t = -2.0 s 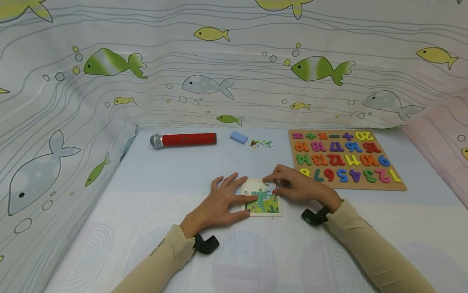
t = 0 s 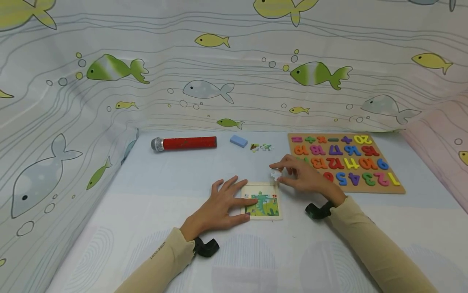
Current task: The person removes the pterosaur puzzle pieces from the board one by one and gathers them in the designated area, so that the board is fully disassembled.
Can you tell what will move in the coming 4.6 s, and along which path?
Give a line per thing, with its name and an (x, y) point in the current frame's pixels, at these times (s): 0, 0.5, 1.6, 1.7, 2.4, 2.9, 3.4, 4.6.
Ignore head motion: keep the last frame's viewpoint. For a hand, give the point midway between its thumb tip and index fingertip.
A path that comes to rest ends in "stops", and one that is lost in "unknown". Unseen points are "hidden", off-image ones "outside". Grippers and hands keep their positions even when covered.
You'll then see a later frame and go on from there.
pale jigsaw piece with small red marks: (275, 174) (277, 165) (278, 150) stops
right hand: (270, 175) (274, 165) (276, 150) (276, 150) (277, 149) (277, 149) (277, 149) (281, 143)

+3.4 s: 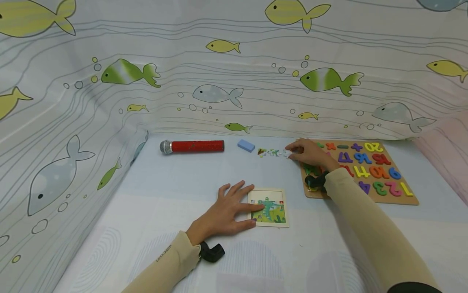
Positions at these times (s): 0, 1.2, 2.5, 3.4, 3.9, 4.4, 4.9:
right hand: (284, 154) (289, 148) (257, 200) (256, 204) stops

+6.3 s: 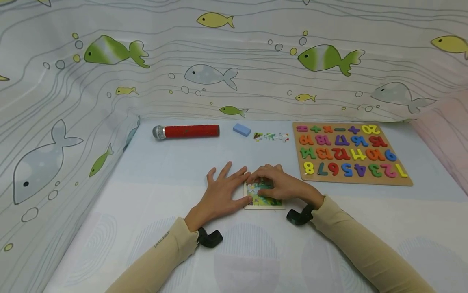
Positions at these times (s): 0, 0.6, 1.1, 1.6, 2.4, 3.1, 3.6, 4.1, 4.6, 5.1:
pale jigsaw piece with green marks: (253, 190) (253, 189) (253, 188) (252, 186) (254, 182) (255, 174) (255, 169) (261, 156) (261, 151) (260, 150)
right hand: (249, 189) (248, 191) (247, 191) (247, 188) (248, 183) (250, 174) (252, 168) (257, 156) (257, 150) (256, 150)

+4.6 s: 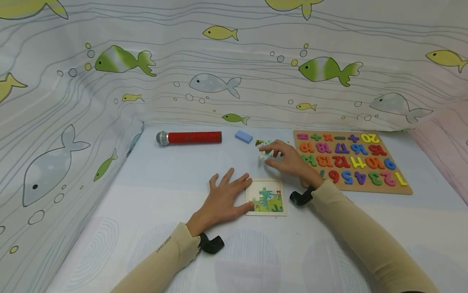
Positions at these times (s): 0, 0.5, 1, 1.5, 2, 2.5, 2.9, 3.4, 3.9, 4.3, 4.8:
right hand: (259, 156) (258, 156) (255, 156) (254, 155) (255, 155) (255, 155) (255, 155) (257, 153) (267, 161) (266, 178) (263, 193)

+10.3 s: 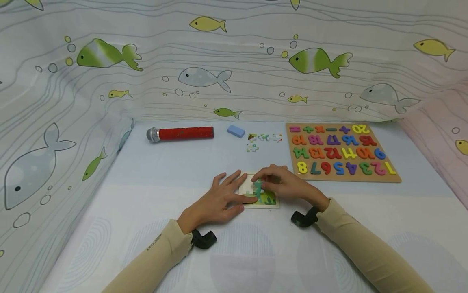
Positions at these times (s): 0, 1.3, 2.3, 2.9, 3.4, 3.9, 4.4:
teal dinosaur-body jigsaw piece: (258, 187) (263, 166) (266, 152) (265, 151) stops
right hand: (253, 184) (260, 161) (262, 147) (261, 147) (260, 147) (259, 149) (259, 151)

